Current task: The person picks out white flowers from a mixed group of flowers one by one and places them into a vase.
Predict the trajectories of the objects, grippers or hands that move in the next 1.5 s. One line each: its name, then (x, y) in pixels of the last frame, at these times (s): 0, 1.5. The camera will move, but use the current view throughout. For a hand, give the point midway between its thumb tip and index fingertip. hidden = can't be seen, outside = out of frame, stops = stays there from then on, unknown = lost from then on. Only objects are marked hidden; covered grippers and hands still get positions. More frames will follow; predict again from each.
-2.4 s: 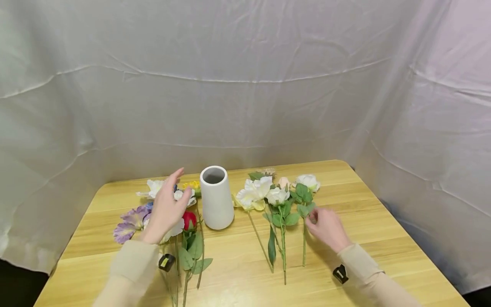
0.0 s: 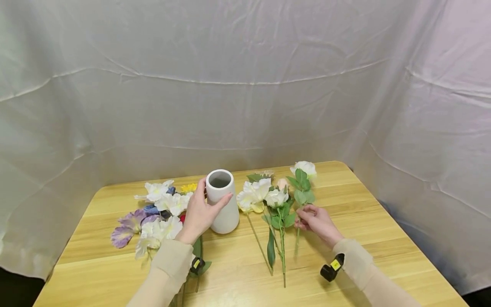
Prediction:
white rose with wide-open bloom: (302, 193) (263, 122)
right hand: (298, 213) (247, 157)

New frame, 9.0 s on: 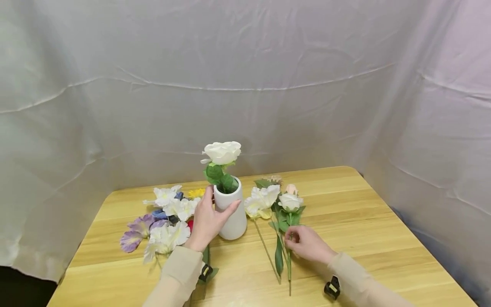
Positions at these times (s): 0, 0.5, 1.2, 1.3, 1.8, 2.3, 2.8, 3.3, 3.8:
white rose with rounded bloom: (291, 221) (293, 216) (290, 211) (293, 209) (296, 202) (295, 189) (289, 168) (277, 152) (268, 127)
right hand: (286, 243) (288, 236) (289, 224) (291, 221) (292, 212) (291, 201) (285, 181) (273, 165) (263, 144)

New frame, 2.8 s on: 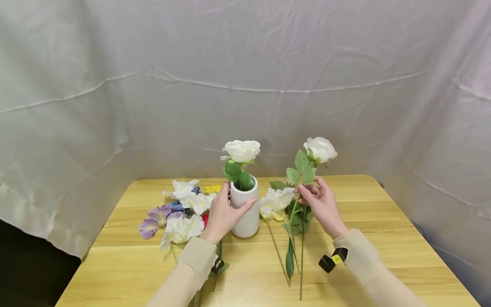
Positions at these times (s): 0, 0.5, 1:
white rose with rounded bloom: (308, 171) (298, 153) (292, 128)
right hand: (302, 183) (291, 166) (282, 145)

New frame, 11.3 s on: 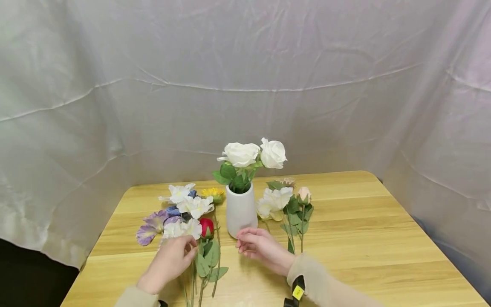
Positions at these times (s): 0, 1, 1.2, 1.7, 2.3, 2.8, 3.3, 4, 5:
white iris: (195, 218) (192, 211) (187, 206) (178, 189) (166, 161) (148, 132) (148, 120) (191, 133) (220, 164)
right hand: (238, 238) (232, 243) (235, 241) (248, 230) (258, 204) (246, 197) stops

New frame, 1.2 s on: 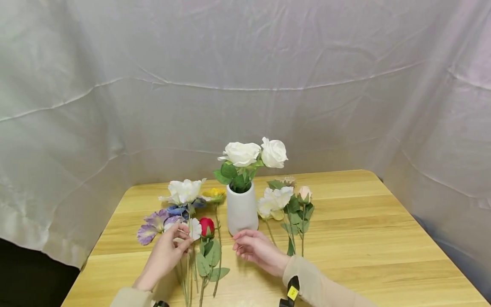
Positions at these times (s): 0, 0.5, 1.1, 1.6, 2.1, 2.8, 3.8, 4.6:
white iris: (188, 206) (179, 188) (167, 160) (149, 132) (148, 119) (192, 133) (220, 164) (221, 159)
left hand: (193, 237) (189, 216) (187, 189) (188, 161) (192, 149) (216, 159) (225, 174) (231, 177)
right hand: (236, 241) (249, 230) (259, 203) (247, 196) stops

